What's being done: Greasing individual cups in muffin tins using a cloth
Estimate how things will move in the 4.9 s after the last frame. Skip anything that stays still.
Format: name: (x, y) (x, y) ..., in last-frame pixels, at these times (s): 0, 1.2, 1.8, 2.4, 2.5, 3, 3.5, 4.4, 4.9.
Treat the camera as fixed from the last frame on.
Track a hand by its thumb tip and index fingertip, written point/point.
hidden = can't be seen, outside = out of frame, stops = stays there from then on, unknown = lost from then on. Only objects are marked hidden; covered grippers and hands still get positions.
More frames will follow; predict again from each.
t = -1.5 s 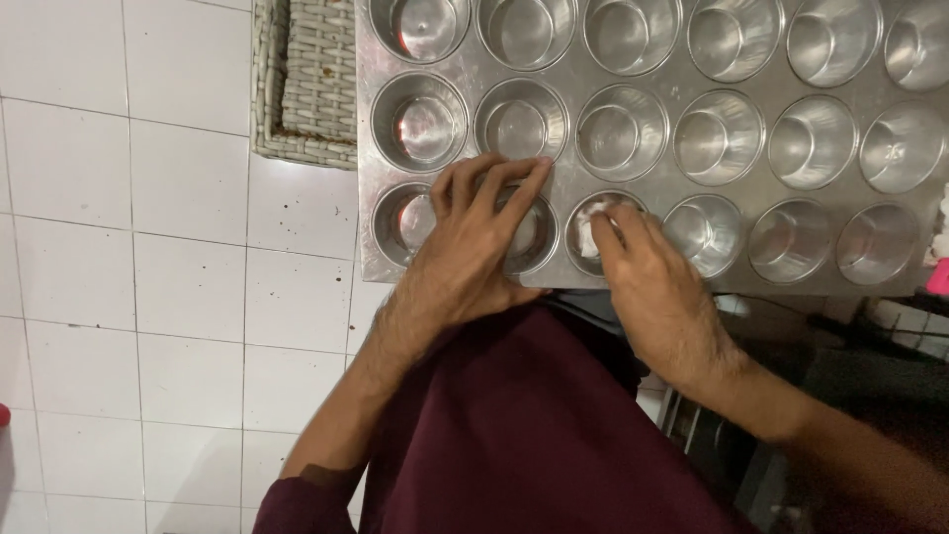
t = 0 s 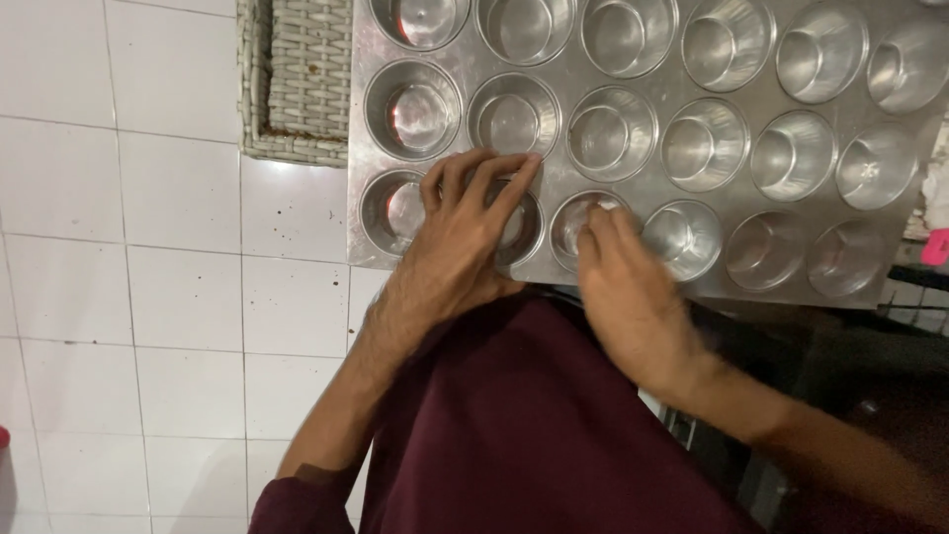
crumpled white cloth: (607, 208) (603, 148) (574, 172) (615, 135) (598, 138) (619, 19) (639, 3) (584, 34) (610, 34)
left hand: (515, 299)/(534, 158) (505, 297)/(534, 156) (509, 299)/(534, 154) (407, 27)/outside (421, 35)/outside (586, 78)/outside (579, 82)/outside (572, 111)/outside (570, 118)/outside
right hand: (600, 267)/(585, 226) (620, 154)/(624, 136) (559, 211)/(564, 205) (613, 166)/(598, 167) (587, 153)/(578, 146) (627, 35)/(619, 5) (653, 18)/outside (565, 75)/(572, 53) (607, 59)/(611, 37)

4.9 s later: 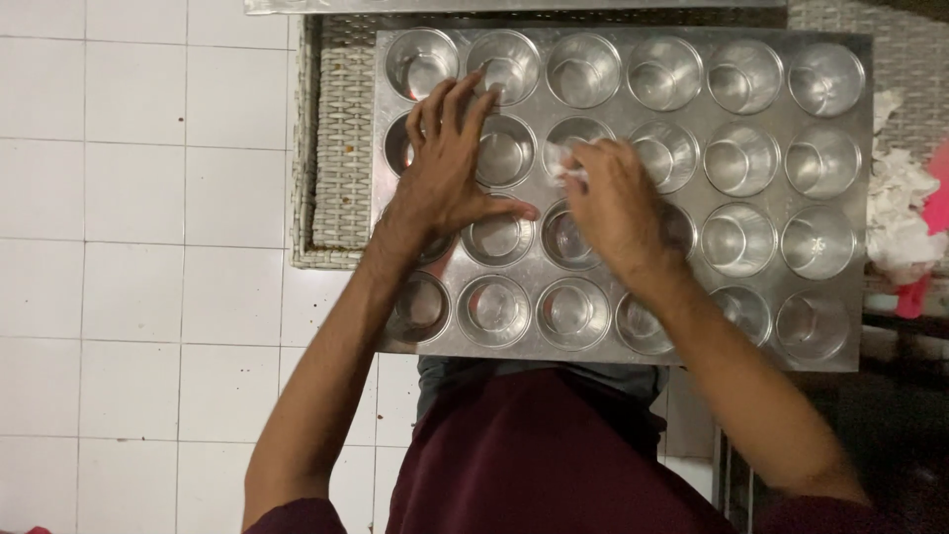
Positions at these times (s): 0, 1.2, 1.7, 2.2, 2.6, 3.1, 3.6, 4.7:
crumpled white cloth: (564, 163) (578, 169) (559, 167) (557, 165) (569, 76) (487, 76) (479, 77) (470, 76)
left hand: (539, 227)/(499, 91) (542, 222)/(504, 91) (545, 221)/(507, 91) (544, 221)/(506, 95) (543, 220)/(506, 92) (538, 212)/(461, 72) (541, 179)/(449, 70) (539, 183)/(451, 74)
right hand: (565, 181)/(565, 165) (581, 184)/(574, 186) (556, 169)/(551, 164) (560, 169)/(550, 166) (583, 72)/(579, 91) (498, 70)/(493, 70) (487, 76)/(479, 82) (475, 71)/(478, 90)

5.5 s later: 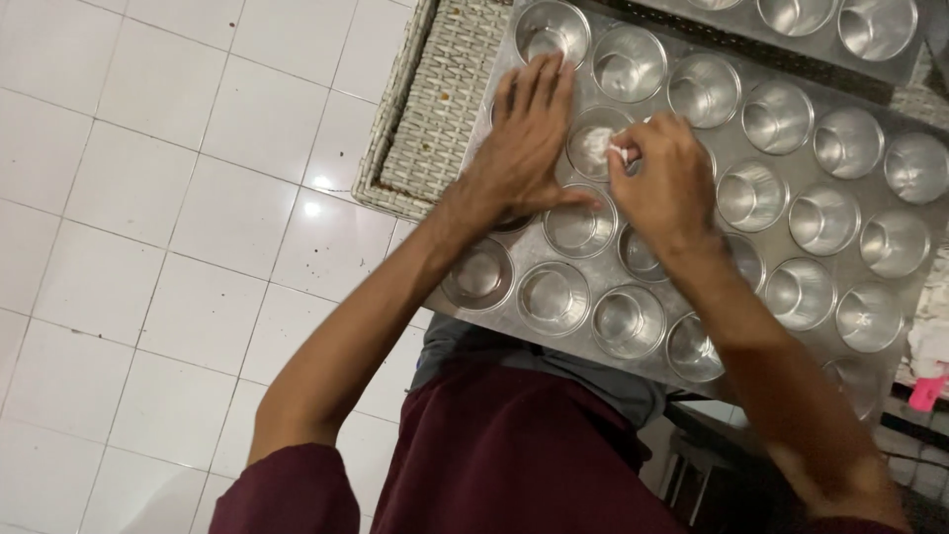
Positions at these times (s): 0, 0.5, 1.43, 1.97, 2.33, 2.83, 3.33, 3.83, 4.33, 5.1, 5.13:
crumpled white cloth: (602, 147) (588, 135) (598, 155) (609, 197) (592, 197) (584, 208) (565, 234) (578, 224) (549, 247) (572, 216) (571, 216)
left hand: (606, 212)/(572, 65) (595, 207)/(556, 68) (590, 203)/(557, 85) (593, 201)/(553, 144) (589, 188)/(556, 149) (589, 181)/(544, 155) unknown
right hand: (613, 154)/(619, 146) (603, 132)/(591, 146) (584, 170)/(586, 168) (621, 184)/(620, 178) (594, 248)/(572, 215) (583, 242)/(576, 233) (574, 249)/(564, 229) (585, 240)/(579, 223) (575, 260)/(565, 245) (554, 239)/(553, 245) (554, 243)/(553, 247)

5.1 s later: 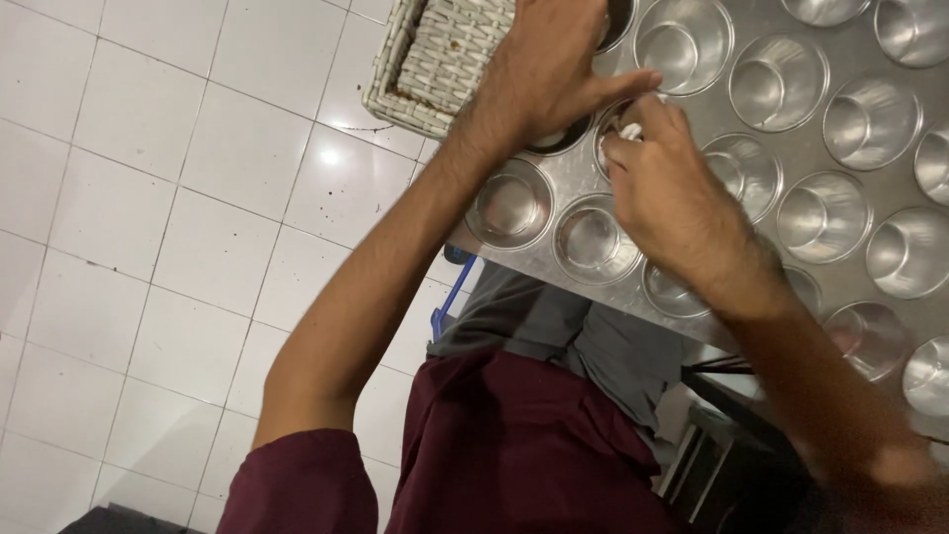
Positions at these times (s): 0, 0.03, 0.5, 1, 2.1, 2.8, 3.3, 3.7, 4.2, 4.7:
crumpled white cloth: (630, 133) (630, 133) (614, 157) (589, 239) (575, 255) (576, 273) (491, 202) (480, 207) (490, 210) (477, 218)
left hand: (660, 72)/(599, 40) (662, 74)/(601, 40) (667, 78)/(612, 36) (575, 14)/(546, 0) (458, 174)/(464, 177) (457, 172)/(466, 180) (429, 181)/(449, 205) (442, 176)/(462, 202) (438, 181)/(462, 210) (441, 183)/(465, 203)
right hand: (605, 163)/(601, 173) (604, 167)/(600, 175) (616, 193)/(606, 167) (625, 288)/(585, 227) (582, 252)/(569, 259) (593, 272)/(568, 262) (548, 233)/(489, 195) (497, 210)/(477, 198) (509, 219)/(485, 204) (494, 210)/(487, 224)

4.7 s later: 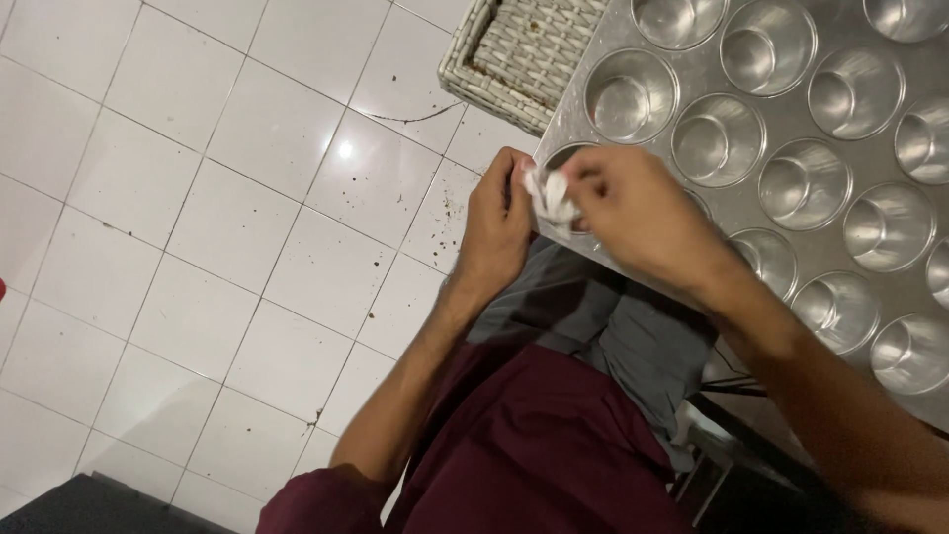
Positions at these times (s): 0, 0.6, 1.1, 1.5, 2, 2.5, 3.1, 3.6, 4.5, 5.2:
crumpled white cloth: (550, 197) (530, 212) (537, 203) (561, 182) (572, 188) (647, 99) (640, 79) (602, 78) (600, 88) (602, 87)
24-cup metal muffin tin: (875, 160) (873, 161) (877, 160) (873, 162) (879, 160) (881, 155) (889, 150) (891, 144) (889, 145) (884, 151)
left hand: (521, 159)/(537, 182) (533, 186)/(523, 198) (520, 160)/(532, 192) (520, 156)/(543, 180) (519, 152)/(549, 175) (538, 145)/(539, 173) (596, 50)/(578, 82) (596, 45)/(574, 80) (595, 44)/(572, 80) (587, 48)/(565, 82)
right hand: (568, 190)/(558, 204) (560, 203)/(548, 187) (537, 252)/(528, 229) (576, 212)/(546, 196) (583, 191)/(576, 170) (651, 138)/(645, 113) (679, 145)/(626, 84) (648, 125)/(590, 101) (605, 81)/(607, 68) (584, 81)/(600, 89)

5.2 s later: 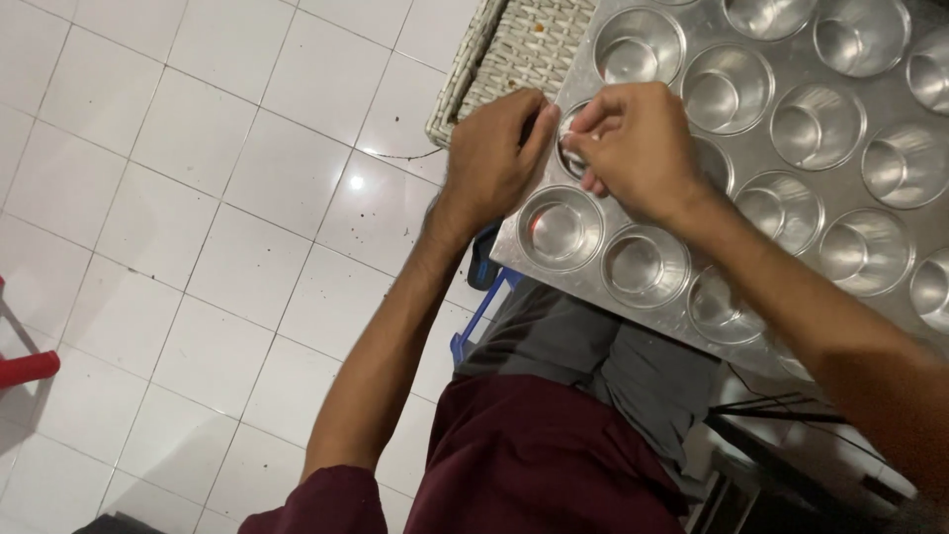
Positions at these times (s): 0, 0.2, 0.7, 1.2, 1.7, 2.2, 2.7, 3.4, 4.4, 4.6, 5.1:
crumpled white cloth: (574, 141) (582, 133) (611, 30) (586, 151) (668, 38) (618, 60) (645, 23) (608, 50) (632, 95) (624, 136) (653, 104)
24-cup metal muffin tin: (842, 190) (834, 190) (814, 184) (844, 187) (854, 174) (843, 154) (848, 151) (850, 158) (868, 181) (876, 210) (870, 205)
left hand: (555, 110)/(539, 138) (552, 111)/(543, 135) (547, 107)/(537, 135) (562, 107)/(542, 129) (603, 23)/(588, 51) (595, 26)/(572, 53) (600, 23)/(575, 52) (605, 28)/(580, 48) (607, 63)/(582, 91) (607, 111)/(573, 138) (627, 40)/(594, 66)
right hand: (557, 136)/(571, 143) (593, 153)/(611, 142) (617, 10)/(632, 26) (602, 180)/(591, 179) (680, 52)/(670, 47) (642, 53)/(631, 52) (681, 70)/(642, 37) (622, 69)/(619, 73) (646, 118)/(653, 111) (642, 153)/(648, 148) (684, 110)/(673, 103)

